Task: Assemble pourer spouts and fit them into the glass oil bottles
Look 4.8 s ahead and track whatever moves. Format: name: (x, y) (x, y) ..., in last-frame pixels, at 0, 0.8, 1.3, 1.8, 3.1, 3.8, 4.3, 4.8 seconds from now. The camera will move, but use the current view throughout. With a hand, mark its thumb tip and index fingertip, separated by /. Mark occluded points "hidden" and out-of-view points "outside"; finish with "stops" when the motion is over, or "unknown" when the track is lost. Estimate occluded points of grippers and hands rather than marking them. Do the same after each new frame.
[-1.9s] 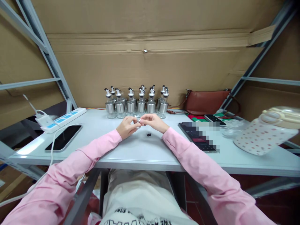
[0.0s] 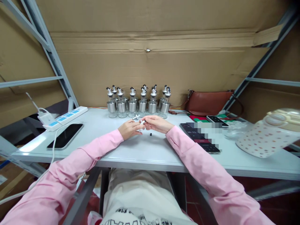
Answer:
silver pourer spout body: (142, 123) (143, 121) (146, 118) (145, 118) (146, 118) (144, 117) (144, 117) (143, 122)
black ribbed stopper: hidden hidden (123, 129) (131, 119) (138, 120) (139, 120) (139, 120) (140, 127)
left hand: (141, 135)/(144, 129) (141, 132)/(143, 124) (130, 122)/(125, 124) (132, 115)/(129, 121) (135, 125)/(135, 125) (136, 125)/(137, 122) (135, 124)/(139, 117) (136, 130)/(143, 121)
right hand: (145, 120)/(142, 122) (144, 117)/(142, 120) (148, 110)/(146, 115) (148, 112)/(145, 115) (150, 110)/(146, 115) (148, 112)/(145, 115) (147, 112)/(146, 114) (144, 116)/(142, 119)

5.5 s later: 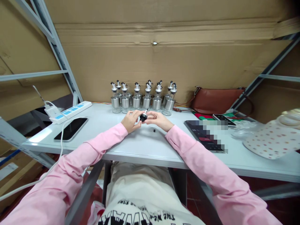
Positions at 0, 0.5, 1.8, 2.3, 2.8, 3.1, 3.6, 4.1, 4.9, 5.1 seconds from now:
left hand: (140, 122)/(145, 113) (141, 123)/(144, 115) (141, 120)/(143, 112) (142, 120)/(139, 120) (141, 123)/(139, 123) (141, 124)/(139, 124) (141, 118)/(142, 113) (140, 115)/(139, 115) (140, 115)/(140, 119) (140, 115)/(139, 116)
right hand: (145, 123)/(145, 117) (145, 123)/(146, 118) (144, 121)/(143, 115) (144, 122)/(143, 116) (145, 124)/(143, 118) (146, 124)/(143, 119) (150, 118)/(145, 114) (147, 115)/(148, 112) (147, 117)/(148, 114) (146, 117)/(148, 113)

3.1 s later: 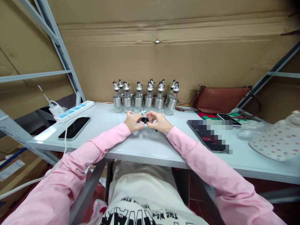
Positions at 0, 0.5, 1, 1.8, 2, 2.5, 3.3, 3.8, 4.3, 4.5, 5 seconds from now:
black ribbed stopper: (145, 119) (149, 115) (150, 114) (150, 114) (149, 113) (145, 115) (144, 119) (144, 120) (144, 121) (146, 114) (142, 120)
left hand: (143, 124)/(141, 123) (143, 117)/(144, 112) (142, 115)/(141, 115) (142, 114)/(142, 119) (142, 114)/(141, 115) (144, 119)/(142, 118) (143, 123)/(141, 121) (141, 124)/(139, 124) (142, 125)/(139, 125) (143, 120)/(144, 115) (144, 121)/(146, 116)
right hand: (148, 124)/(145, 118) (152, 117)/(147, 113) (149, 114)/(150, 112) (149, 116)/(150, 113) (148, 116)/(150, 113) (147, 119)/(147, 115) (148, 122)/(144, 115) (147, 123)/(143, 118) (146, 125)/(144, 119) (147, 120)/(148, 114) (154, 117)/(150, 117)

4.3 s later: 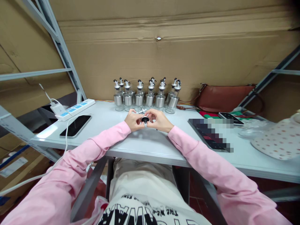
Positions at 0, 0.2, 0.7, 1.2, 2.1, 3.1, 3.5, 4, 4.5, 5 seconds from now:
silver pourer spout body: (145, 116) (146, 110) (144, 115) (143, 114) (143, 116) (143, 117) (143, 118) stops
black ribbed stopper: (145, 119) (147, 113) (143, 118) (141, 118) (141, 120) (140, 121) stops
black spout lever: hidden hidden (153, 117) (154, 117) (156, 119) (148, 113) (147, 115) stops
left hand: (143, 123)/(140, 123) (144, 119)/(145, 113) (145, 119)/(147, 114) (145, 120)/(145, 115) (141, 122)/(147, 106) (140, 123)/(146, 110) (142, 124)/(147, 113) (141, 124)/(146, 110) (141, 124)/(145, 113) (142, 125)/(146, 114)
right hand: (147, 123)/(145, 117) (148, 118)/(149, 113) (155, 115)/(151, 115) (156, 119)/(153, 119) (160, 120)/(160, 120) (146, 118)/(152, 117) (144, 121)/(151, 120) (146, 118)/(150, 117) (146, 118)/(149, 117) (148, 120)/(145, 119)

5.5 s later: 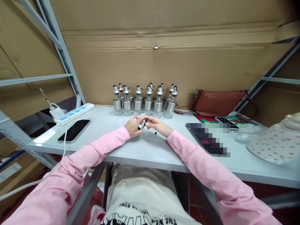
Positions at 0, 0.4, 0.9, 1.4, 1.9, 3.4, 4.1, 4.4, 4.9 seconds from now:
silver pourer spout body: (142, 124) (141, 123) (151, 113) (157, 114) (161, 114) (152, 106) (152, 112) (151, 115) (154, 116)
black ribbed stopper: (140, 128) (139, 127) (149, 115) (157, 118) (162, 118) (151, 113) (152, 118) hidden hidden
black spout lever: (145, 121) (144, 120) (155, 109) (157, 109) hidden hidden hidden hidden hidden
glass oil bottle with steel sleeve: hidden hidden hidden hidden (132, 95) (148, 133) (149, 135) (149, 136) (151, 137)
left hand: (140, 129)/(146, 118) (139, 129)/(144, 120) (132, 108)/(133, 97) (131, 90)/(131, 90) (132, 78)/(133, 77) (158, 122)/(153, 112) (160, 124)/(155, 119) (161, 124)/(155, 124) (159, 138)/(153, 123)
right hand: (144, 125)/(144, 123) (144, 124)/(142, 123) (154, 110)/(154, 112) (158, 108)/(155, 107) (161, 107)/(160, 110) (149, 95)/(148, 93) (146, 104)/(149, 103) (144, 108)/(148, 106) (146, 107)/(150, 105)

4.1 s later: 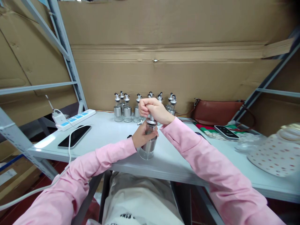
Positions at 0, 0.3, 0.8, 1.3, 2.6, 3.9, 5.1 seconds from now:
silver pourer spout body: (151, 120) (151, 123) (153, 124) (129, 100) stops
glass oil bottle with steel sleeve: (149, 142) (148, 144) (151, 144) (128, 115) (128, 111) stops
silver pourer spout body: (140, 123) (140, 123) (140, 123) (140, 123) (140, 123) (140, 124) (147, 124)
black ribbed stopper: (129, 137) (129, 137) (129, 137) (129, 137) (129, 137) (129, 137) (135, 139)
left hand: (160, 132)/(155, 126) (160, 132)/(155, 131) (158, 146)/(153, 131) (133, 114)/(128, 106) (125, 122)/(129, 118) (137, 124)/(140, 123) (143, 131)/(142, 127)
right hand: (146, 112)/(148, 111) (144, 116)/(147, 115) (146, 115)/(149, 114) (170, 101)/(170, 102) (165, 109)/(164, 109) (152, 122)/(150, 123) (150, 127)/(149, 125)

